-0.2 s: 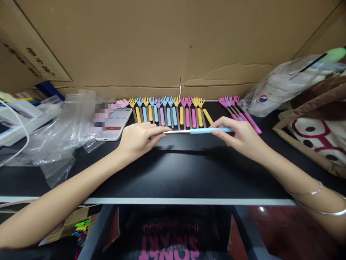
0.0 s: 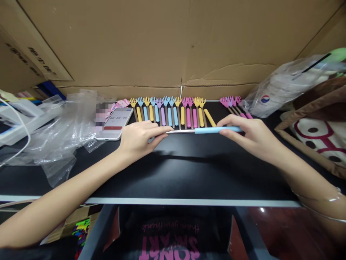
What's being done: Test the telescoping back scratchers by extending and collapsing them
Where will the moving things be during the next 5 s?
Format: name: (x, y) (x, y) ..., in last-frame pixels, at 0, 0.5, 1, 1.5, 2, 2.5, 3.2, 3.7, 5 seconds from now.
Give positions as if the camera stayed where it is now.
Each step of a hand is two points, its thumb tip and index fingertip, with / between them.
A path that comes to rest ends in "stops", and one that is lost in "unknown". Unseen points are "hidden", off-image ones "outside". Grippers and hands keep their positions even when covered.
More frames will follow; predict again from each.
light blue telescoping back scratcher: (194, 131) (191, 128) (188, 134) (188, 133) (189, 134) (189, 138) (188, 136) (189, 136) (190, 132)
left hand: (166, 132)/(169, 129) (165, 130)/(167, 127) (165, 133)/(168, 132) (164, 132)/(167, 130) (165, 133)/(167, 130) (167, 136)/(168, 133) (168, 135)/(166, 133) (169, 137)/(167, 136) (162, 133)/(159, 132)
right hand: (218, 132)/(217, 131) (213, 128)/(212, 130) (207, 137)/(206, 138) (208, 134)/(207, 135) (207, 135)/(207, 140) (207, 138)/(212, 148) (207, 138)/(211, 146) (208, 139)/(209, 140) (210, 135)/(211, 135)

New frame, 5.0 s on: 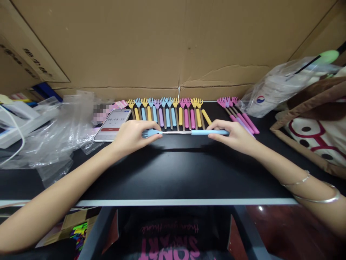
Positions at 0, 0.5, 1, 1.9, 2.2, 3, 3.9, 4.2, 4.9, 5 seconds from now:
light blue telescoping back scratcher: (188, 132) (189, 134) (189, 137) (185, 133) (186, 134) (186, 134) (181, 135) (183, 136) (185, 138) (185, 138)
left hand: (160, 134)/(158, 132) (162, 135)/(159, 135) (165, 136)/(160, 134) (161, 136)/(157, 137) (161, 134)/(156, 133) (162, 134)/(158, 134) (161, 139)/(155, 141) (162, 137)/(156, 138) stops
right hand: (207, 135)/(208, 135) (207, 135)/(209, 139) (207, 135)/(210, 142) (213, 127)/(215, 132) (213, 128)/(220, 135) (212, 126)/(213, 135) (210, 137)/(212, 140) (209, 135)/(210, 143) (209, 136)/(213, 148) (208, 135)/(212, 148)

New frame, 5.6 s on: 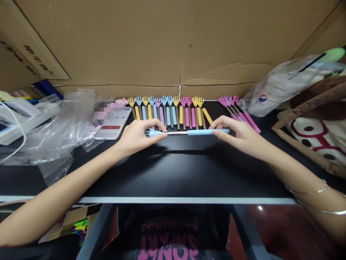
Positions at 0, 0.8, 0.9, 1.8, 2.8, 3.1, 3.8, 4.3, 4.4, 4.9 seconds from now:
light blue telescoping back scratcher: (187, 132) (184, 138) (185, 137) (188, 133) (190, 131) (189, 133) (187, 140) stops
left hand: (167, 135)/(162, 134) (166, 138)/(165, 137) (167, 138)/(166, 137) (163, 137)/(164, 132) (161, 138)/(162, 130) (159, 137)/(159, 129) (160, 141)/(162, 136) stops
right hand: (211, 133)/(211, 131) (205, 140)/(209, 141) (205, 138)/(210, 140) (208, 135)/(211, 133) (214, 132)/(213, 130) (215, 136)/(212, 133) (211, 143)/(208, 141) stops

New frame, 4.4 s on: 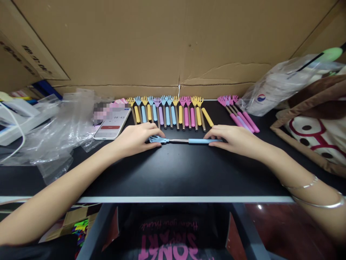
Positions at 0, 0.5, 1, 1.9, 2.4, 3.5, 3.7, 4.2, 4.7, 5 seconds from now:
right hand: (210, 143)/(207, 141) (210, 142)/(207, 141) (211, 142)/(208, 141) (211, 143)/(208, 139) (217, 142)/(217, 140) (216, 143)/(219, 141) (216, 144)/(219, 142) (217, 143)/(221, 141) stops

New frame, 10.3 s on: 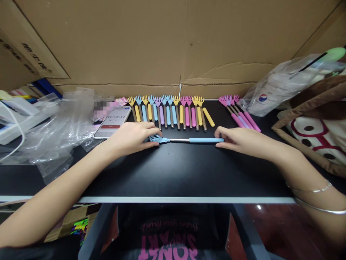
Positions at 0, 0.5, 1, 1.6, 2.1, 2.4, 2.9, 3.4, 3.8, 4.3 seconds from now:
left hand: (159, 141)/(159, 135) (159, 141)/(158, 136) (159, 141)/(158, 136) (158, 141)/(158, 136) (158, 141)/(158, 136) (158, 142)/(158, 136) (160, 145)/(159, 136) (168, 141)/(166, 139) (170, 137)/(168, 135) (175, 136)/(171, 136)
right hand: (216, 145)/(220, 142) (215, 147)/(220, 142) (216, 147)/(220, 142) (216, 147)/(221, 142) (215, 147)/(221, 142) (214, 148)/(220, 142) (215, 148)/(220, 142) (215, 147)/(219, 141) (209, 137)/(207, 132) (189, 138)/(191, 142)

